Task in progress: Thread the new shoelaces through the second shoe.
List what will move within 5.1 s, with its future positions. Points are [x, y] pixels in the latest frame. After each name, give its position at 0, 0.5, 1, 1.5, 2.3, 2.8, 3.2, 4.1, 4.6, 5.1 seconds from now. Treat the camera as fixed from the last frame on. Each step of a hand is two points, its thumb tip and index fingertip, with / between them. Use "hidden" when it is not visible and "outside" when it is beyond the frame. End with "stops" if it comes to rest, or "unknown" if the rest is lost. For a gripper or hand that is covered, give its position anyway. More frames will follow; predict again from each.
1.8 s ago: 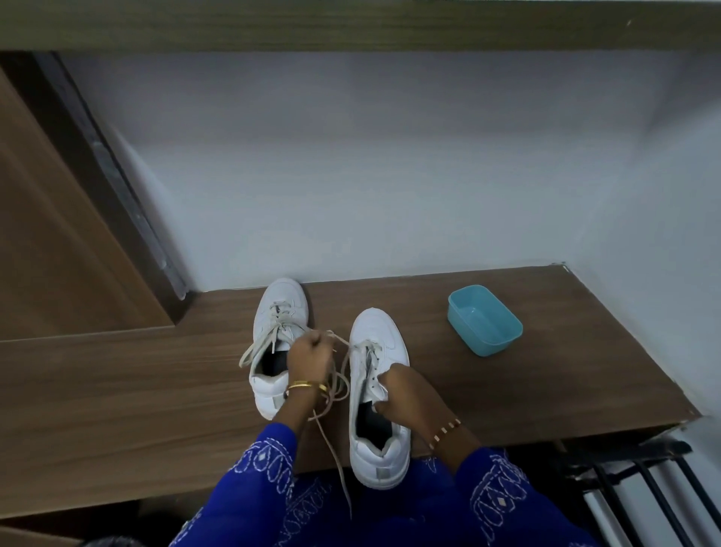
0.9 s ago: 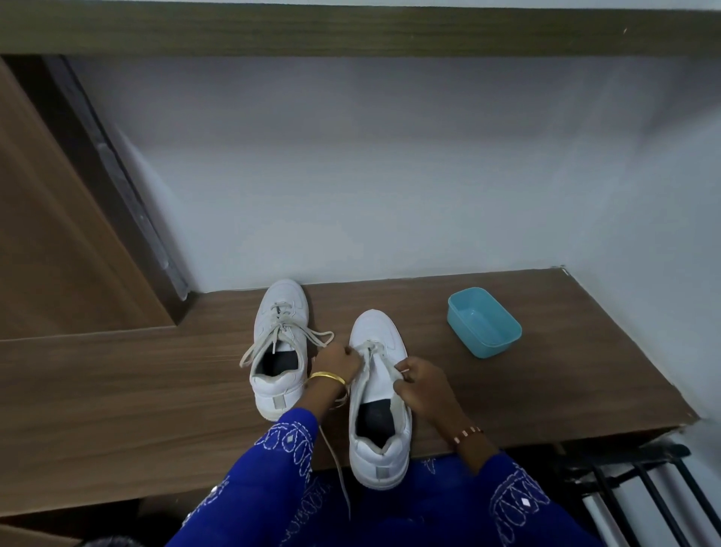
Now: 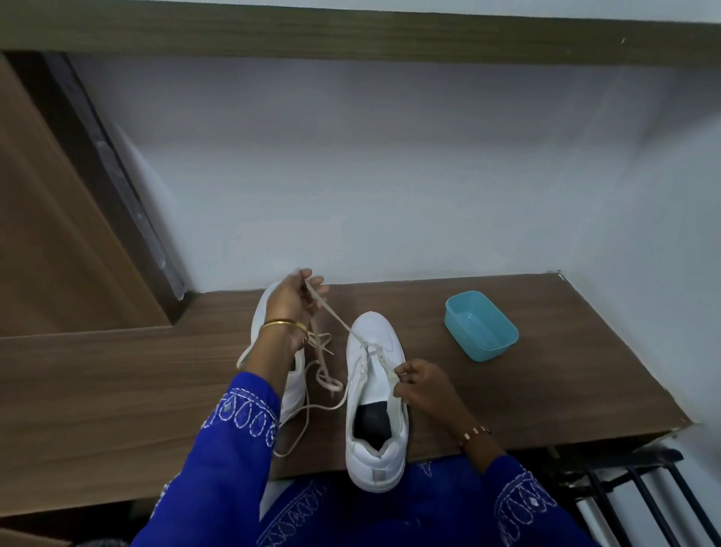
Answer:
off-white shoelace: [329, 352] [335, 353] [331, 349] [365, 349] [369, 352] [372, 351] [372, 356] [375, 357] stops
left hand: [296, 274]/[311, 275] [359, 287]/[365, 301] [319, 291]/[319, 309] [352, 338]/[360, 315] [355, 352]/[358, 363] [363, 343]/[357, 358] [370, 357]/[369, 367] [370, 354]/[364, 356] [372, 354]/[374, 363] [376, 355]/[374, 363]
right hand: [395, 390]/[395, 376] [360, 305]/[355, 280] [396, 334]/[397, 350] [385, 341]/[375, 338] [394, 348]/[384, 346] [383, 345]/[383, 351] [380, 387]/[383, 368] [394, 387]/[391, 379] [397, 388]/[394, 377] [395, 369]/[394, 369]

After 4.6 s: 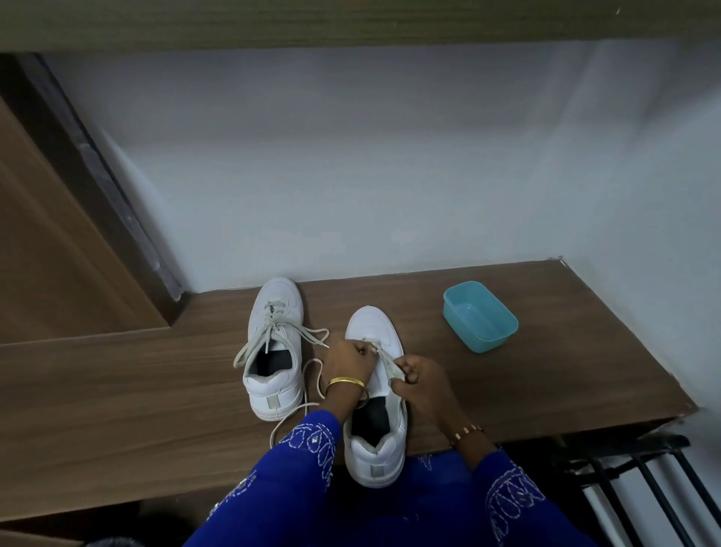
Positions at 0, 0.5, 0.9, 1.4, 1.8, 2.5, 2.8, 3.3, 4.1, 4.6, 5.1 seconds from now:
off-white shoelace: [373, 352] [377, 354] [371, 353] [373, 350] [372, 350] [371, 351] [377, 351] [368, 357] [361, 361] [361, 365] [338, 363]
left hand: [369, 350]/[372, 358] [373, 350]/[372, 358] [379, 360]/[369, 348] [371, 375]/[344, 356] [366, 382]/[350, 356] [354, 382]/[351, 350] [360, 380]/[356, 352] [361, 366]/[357, 367] [352, 368]/[356, 360] [351, 360]/[360, 378] [280, 329]/[292, 318]
right hand: [394, 383]/[391, 372] [391, 364]/[391, 364] [397, 346]/[393, 349] [441, 288]/[437, 297] [433, 326]/[426, 334] [406, 343]/[405, 354] [438, 323]/[438, 328] [390, 367]/[380, 354] [377, 361]/[371, 369] [369, 358]/[365, 359] [372, 403]/[384, 395]

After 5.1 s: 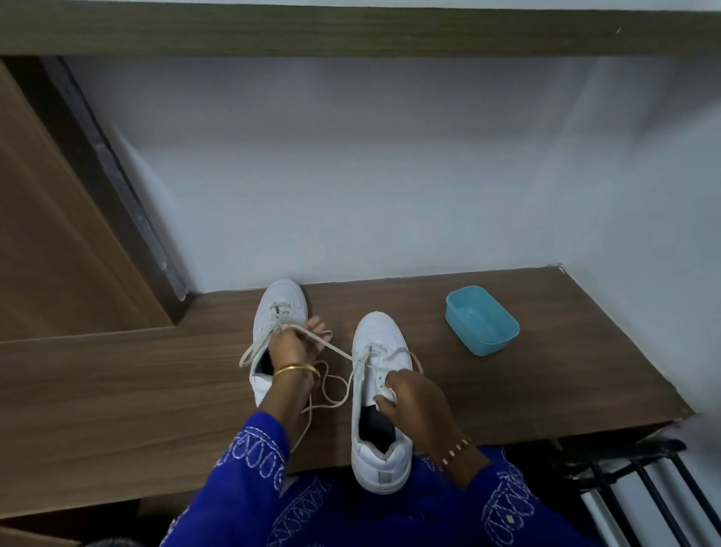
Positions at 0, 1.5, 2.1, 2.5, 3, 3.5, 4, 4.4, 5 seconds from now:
off-white shoelace: [344, 363] [331, 374] [351, 377] [349, 381] [363, 367] [335, 374] [338, 368] [356, 350] [369, 352]
left hand: [287, 329]/[299, 318] [289, 315]/[296, 330] [345, 374]/[341, 371] [346, 357]/[335, 382] [356, 362]/[354, 366] [329, 312]/[337, 326] [328, 298]/[335, 286] [299, 321]/[307, 309] [366, 325]/[366, 357]
right hand: [377, 403]/[388, 395] [392, 384]/[410, 393] [401, 383]/[412, 392] [397, 383]/[409, 391] [399, 385]/[406, 392] [393, 383]/[399, 385] [344, 359]/[341, 367] [428, 300]/[437, 331] [390, 322]/[388, 334]

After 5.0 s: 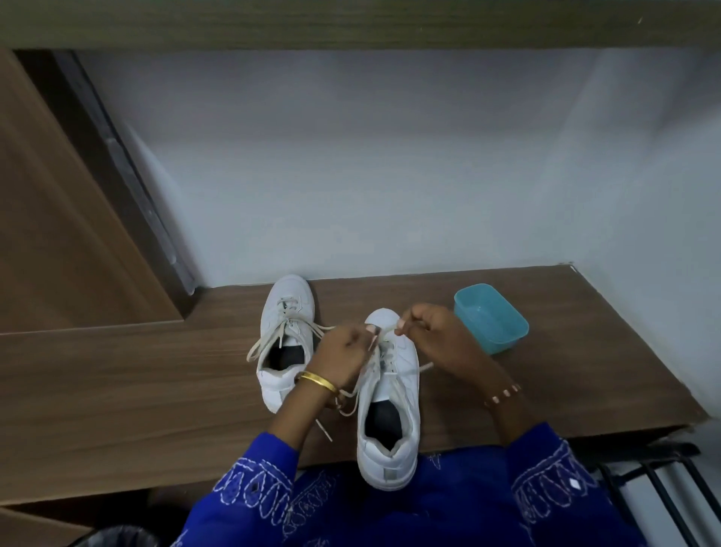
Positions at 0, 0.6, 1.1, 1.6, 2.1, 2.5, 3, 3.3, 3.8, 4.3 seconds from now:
off-white shoelace: [376, 350] [359, 344] [388, 349] [385, 347] [378, 360] [382, 358] [386, 359] [388, 360] [388, 360] [406, 352]
left hand: [373, 322]/[373, 354] [325, 323]/[333, 335] [376, 348]/[396, 354] [383, 331]/[392, 336] [374, 356]/[372, 370] [376, 356]/[380, 368] [387, 353]/[385, 354] [386, 358]/[390, 363] [386, 359]/[383, 352] [394, 391]/[361, 353]
right hand: [398, 319]/[396, 332] [441, 326]/[422, 329] [407, 333]/[403, 333] [399, 329]/[400, 330] [385, 378]/[397, 366] [405, 379]/[408, 383] [410, 379]/[412, 386] [408, 384]/[406, 386] [401, 361]/[396, 364] [501, 292]/[497, 288]

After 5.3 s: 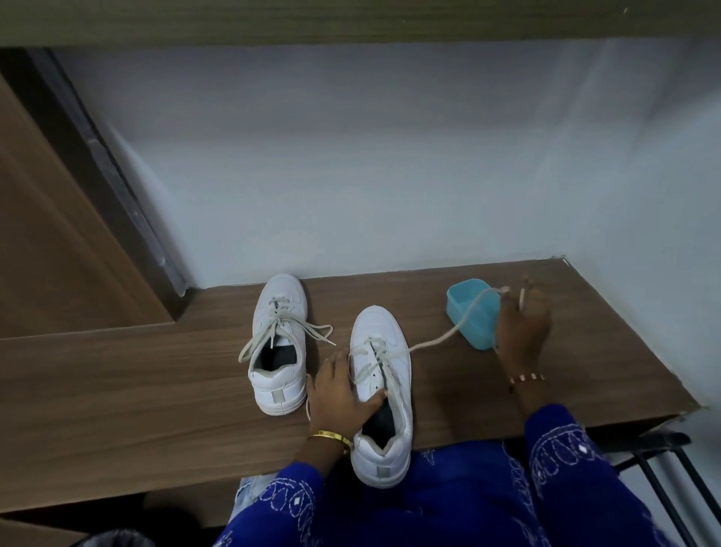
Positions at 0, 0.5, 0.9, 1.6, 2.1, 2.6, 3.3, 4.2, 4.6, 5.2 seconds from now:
off-white shoelace: [408, 351] [393, 354] [405, 353] [378, 362] [370, 364] [370, 364] [338, 373] [326, 368] [325, 366] [359, 370]
left hand: [383, 389]/[347, 346] [387, 390]/[356, 363] [388, 388]/[357, 363] [357, 374]/[352, 392] [357, 377]/[359, 385] [359, 370]/[364, 370] [314, 308]/[328, 317] [280, 315]/[293, 319] [198, 302]/[211, 307] [355, 368]/[349, 368]
right hand: [515, 285]/[526, 275] [426, 339]/[424, 354] [474, 315]/[474, 315] [389, 362]/[385, 362] [376, 361]/[374, 366] [373, 368]/[372, 366] [386, 388]/[394, 388] stops

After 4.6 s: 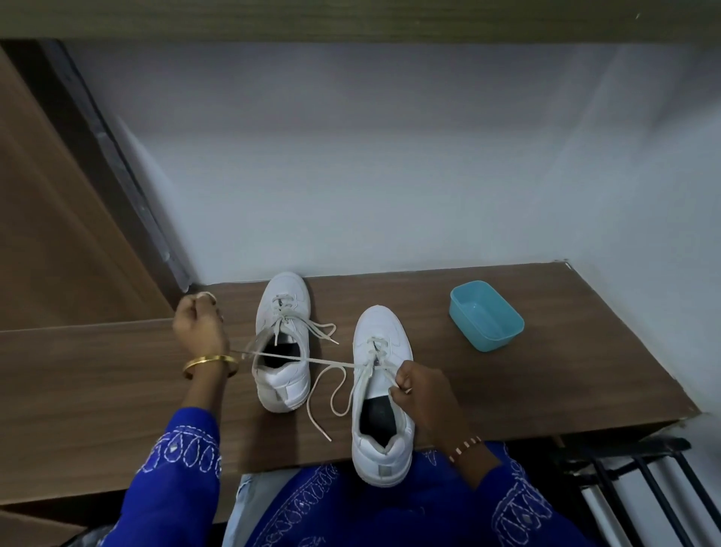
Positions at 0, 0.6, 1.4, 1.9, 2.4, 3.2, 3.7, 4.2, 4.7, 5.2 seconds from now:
off-white shoelace: [329, 364] [362, 369] [357, 372] [357, 372] [360, 359] [346, 352] [360, 347] [378, 340] [372, 343] [379, 350]
left hand: [204, 298]/[217, 303] [358, 366]/[352, 367] [352, 366]/[351, 366] [351, 368]/[348, 373] [349, 361]/[351, 360] [335, 299]/[341, 294] [321, 326]/[312, 318] [368, 330]/[381, 342] [372, 336]/[374, 345] [378, 357]/[379, 359]
right hand: [395, 385]/[403, 387] [393, 386]/[400, 387] [396, 384]/[402, 386] [397, 376]/[405, 382] [392, 367]/[402, 372] [341, 361]/[339, 370] [427, 315]/[417, 332] [410, 323]/[406, 323] [406, 328]/[409, 325] [400, 372]/[396, 362]

